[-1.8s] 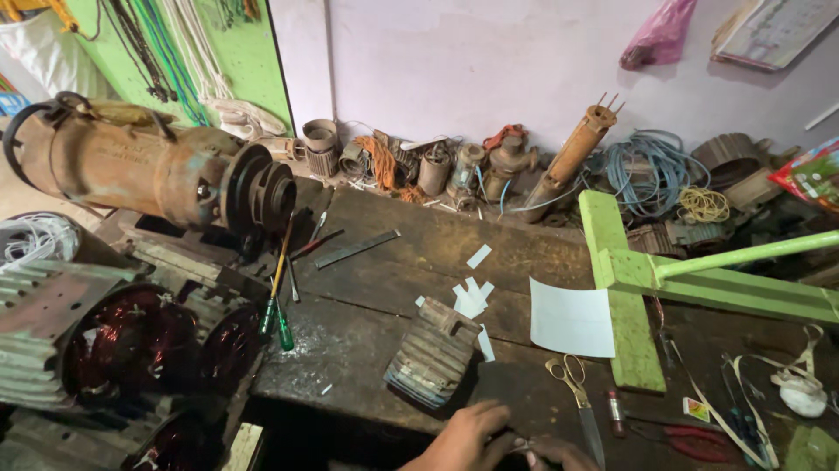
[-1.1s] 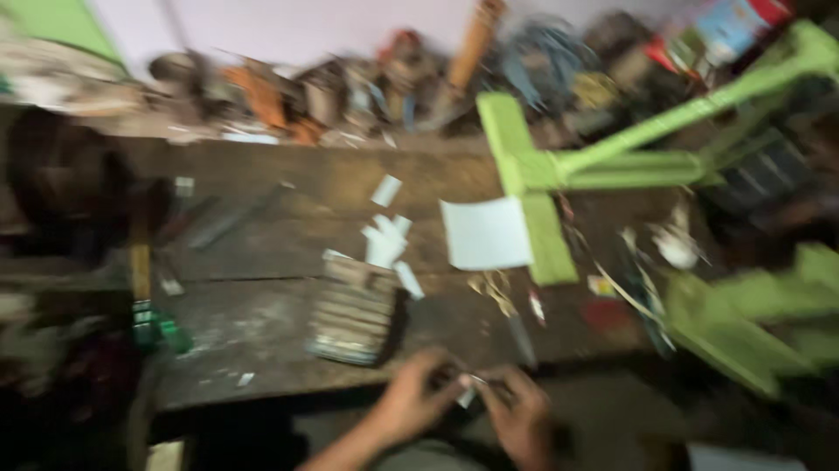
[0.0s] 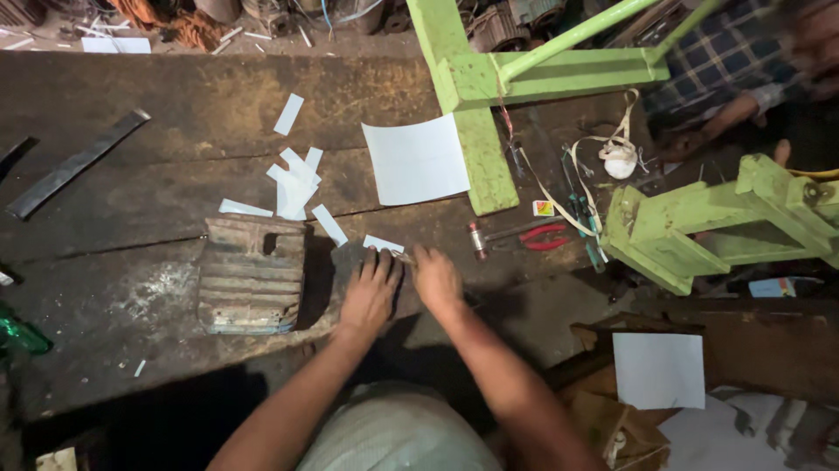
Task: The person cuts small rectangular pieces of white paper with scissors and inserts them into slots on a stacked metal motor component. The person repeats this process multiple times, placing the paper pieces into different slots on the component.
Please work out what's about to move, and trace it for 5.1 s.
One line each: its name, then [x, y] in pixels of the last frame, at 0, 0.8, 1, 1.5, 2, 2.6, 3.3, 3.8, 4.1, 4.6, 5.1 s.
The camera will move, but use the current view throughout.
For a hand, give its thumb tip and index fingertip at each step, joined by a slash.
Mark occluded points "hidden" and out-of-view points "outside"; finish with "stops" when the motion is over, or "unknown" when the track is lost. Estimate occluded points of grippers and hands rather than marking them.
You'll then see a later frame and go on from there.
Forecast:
ribbed metal motor housing: [253, 276] [253, 276] [253, 276] [253, 276] [253, 276] [253, 276] [253, 276] [298, 262] [300, 263] [304, 266] [285, 269]
gold-handled scissors: [414, 260] [426, 249] [432, 258] [449, 276] [420, 259] [414, 264] [441, 234] stops
white paper strip: [383, 245] [378, 242] [395, 247] [413, 280] [376, 250] [376, 253] [422, 253] [393, 283] hidden hidden hidden
left hand: [387, 289]/[396, 260] [394, 279]/[406, 260] [393, 285]/[412, 266] [407, 269]/[407, 257] [387, 288]/[392, 261] [381, 293]/[389, 267] [410, 255]/[411, 233] [358, 290]/[340, 266] [334, 286]/[303, 252] [332, 286]/[300, 253] [298, 282]/[252, 256]
right hand: [415, 262]/[419, 252] [418, 247]/[420, 243] [415, 250]/[413, 256] [419, 268]/[422, 264] [412, 260]/[421, 250] [412, 269]/[412, 252] [431, 264]/[448, 239] [385, 288]/[387, 275] [355, 275]/[355, 252] [363, 276]/[353, 247] [360, 280]/[351, 262]

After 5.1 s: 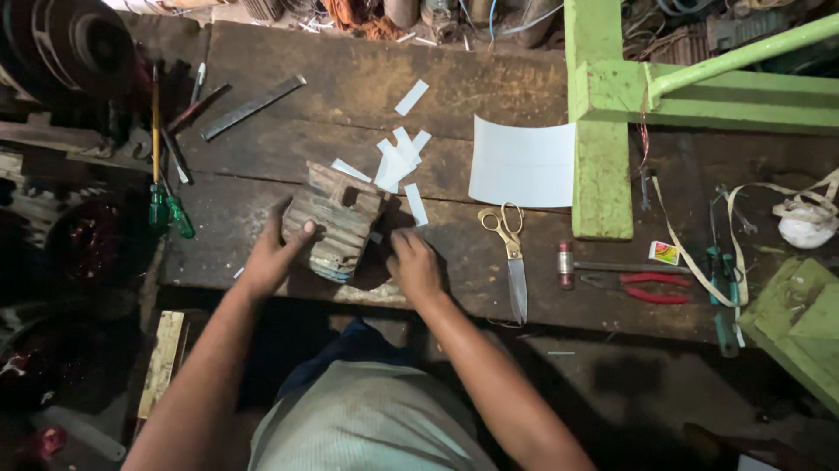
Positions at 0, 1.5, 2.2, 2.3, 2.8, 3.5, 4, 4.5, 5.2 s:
white paper strip: [416, 204] [415, 203] [429, 291] [428, 289] [414, 282] [417, 278] [402, 303] [407, 314] [420, 306]
left hand: [314, 226]/[291, 194] [306, 226]/[298, 210] [400, 317]/[397, 293] [398, 315]/[395, 300] [368, 309]/[367, 297] [288, 261]/[290, 253] [277, 304]/[275, 280] [298, 303]/[290, 289] [369, 275]/[363, 257]
right hand: [395, 255]/[390, 235] [415, 249]/[414, 225] [425, 313]/[426, 297] [422, 316]/[421, 303] [381, 325]/[382, 312] [342, 267]/[344, 261] [337, 305]/[347, 298] [319, 319]/[326, 310] [385, 279]/[388, 276]

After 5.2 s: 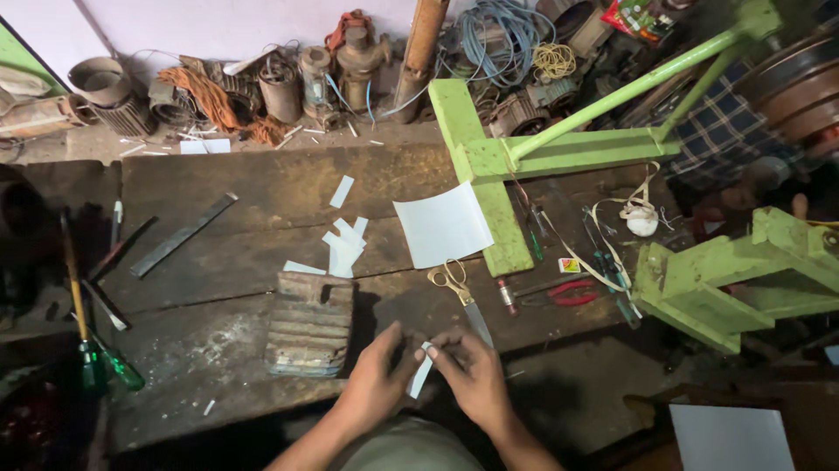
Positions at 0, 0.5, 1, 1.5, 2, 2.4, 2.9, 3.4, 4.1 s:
gold-handled scissors: [464, 297] [464, 297] [464, 297] [465, 297] [458, 303] [458, 291] [500, 305] [501, 299] [456, 314]
white paper strip: [421, 373] [473, 365] [495, 326] [445, 308] [442, 305] [438, 304] [491, 321] [491, 324] [439, 310]
left hand: [425, 352]/[410, 339] [471, 342]/[465, 339] [491, 328]/[482, 318] [462, 340]/[461, 322] [460, 342]/[460, 312] [463, 333]/[466, 313] [493, 331]/[477, 319] [486, 318]/[475, 310] [450, 348]/[453, 322]
right hand: [433, 352]/[435, 348] [480, 346]/[481, 342] [496, 324]/[495, 323] [477, 302]/[479, 283] [469, 305]/[468, 294] [468, 295]/[468, 286] [490, 314]/[493, 311] [490, 313]/[500, 308] [465, 317]/[463, 303]

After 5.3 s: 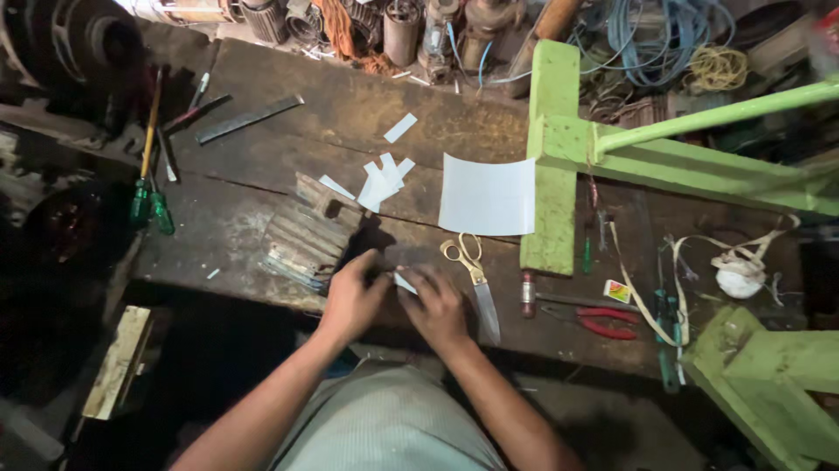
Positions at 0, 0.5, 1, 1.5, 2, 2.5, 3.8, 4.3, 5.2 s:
ribbed metal motor housing: [312, 234] [313, 230] [318, 185] [324, 171] [321, 179] [316, 189] [305, 198] [309, 213] [277, 224]
white paper strip: [405, 283] [380, 262] [370, 226] [364, 216] [357, 207] hidden hidden hidden hidden
white paper strip: hidden hidden hidden hidden hidden hidden [379, 194] [378, 230] [381, 303]
left hand: [389, 273]/[381, 258] [277, 215]/[266, 203] [277, 144]/[281, 165] [282, 125]/[288, 152] [275, 138]/[280, 163] [269, 155]/[276, 179] [268, 145]/[269, 157] [320, 166]/[312, 158] [223, 217]/[231, 203]
right hand: [401, 292]/[404, 269] [368, 264]/[376, 250] [358, 224]/[364, 215] [364, 218]/[367, 195] [360, 223]/[366, 188] [364, 224]/[359, 203] [366, 227]/[373, 213] [388, 267]/[390, 242] [396, 341]/[397, 314]

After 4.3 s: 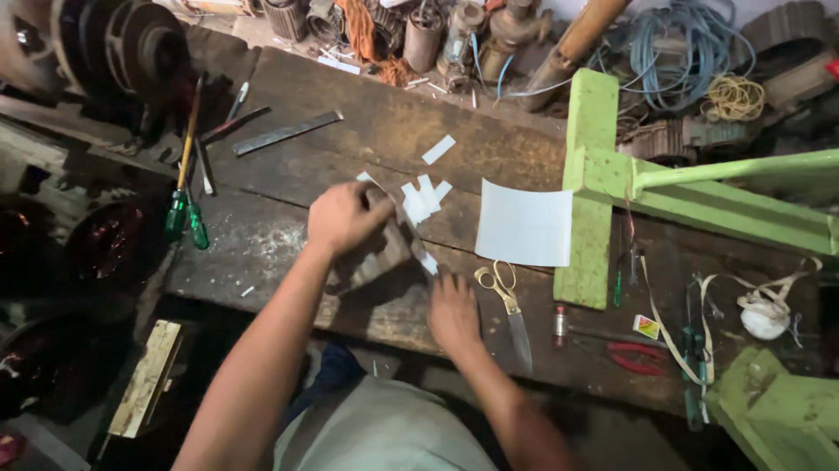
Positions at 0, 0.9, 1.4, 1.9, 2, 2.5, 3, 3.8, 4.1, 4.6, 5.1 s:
ribbed metal motor housing: [367, 246] [331, 249] [334, 233] [334, 239] [335, 236] [315, 187] stops
white paper strip: [427, 262] [429, 337] [424, 351] [435, 361] [421, 361] [359, 349] [311, 370] [309, 362] [305, 370] [325, 336] [303, 359]
left hand: [386, 202]/[374, 190] [286, 250]/[293, 235] [287, 213]/[293, 208] [307, 219]/[298, 199] [326, 246]/[319, 219] [353, 349]/[353, 332] [323, 349]/[326, 343] [306, 345]/[307, 334] [307, 345]/[305, 336] [307, 349]/[304, 325] [312, 347]/[314, 333]
right hand: [436, 300]/[438, 274] [442, 377]/[445, 350] [448, 381]/[437, 363] [459, 358]/[463, 346] [448, 358]/[452, 350] [372, 359]/[374, 345] [338, 351]/[343, 346] [337, 356]/[342, 345] [330, 355]/[334, 345] [348, 352]/[359, 334] [314, 366]/[318, 350]

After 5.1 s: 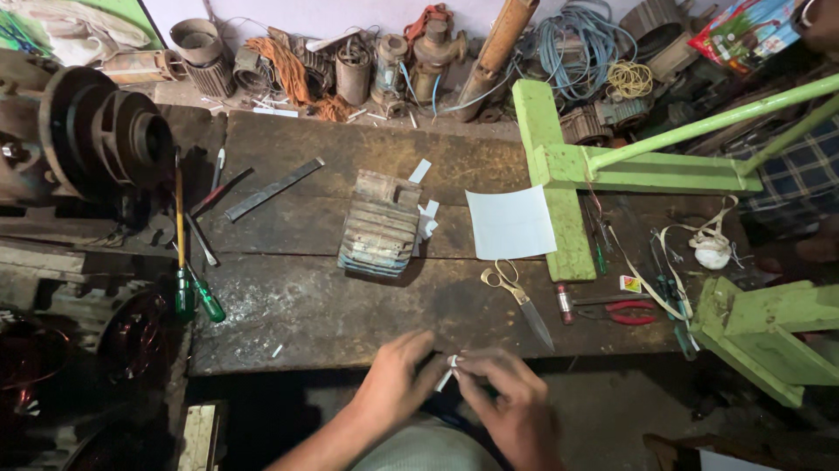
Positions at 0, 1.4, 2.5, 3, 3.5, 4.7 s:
gold-handled scissors: [519, 294] [511, 306] [504, 314] [531, 331] [489, 314] [519, 292]
white paper strip: [447, 374] [455, 298] [462, 288] [495, 317] [460, 293] hidden
left hand: [445, 363]/[443, 350] [460, 334]/[466, 315] [466, 326]/[486, 309] [490, 305]/[479, 302] [470, 325]/[472, 309] [476, 315]/[495, 295]
right hand: [462, 376]/[462, 361] [504, 307]/[516, 290] [491, 300]/[487, 307] [501, 312]/[501, 310] [487, 311]/[495, 304] [522, 303]/[540, 285]

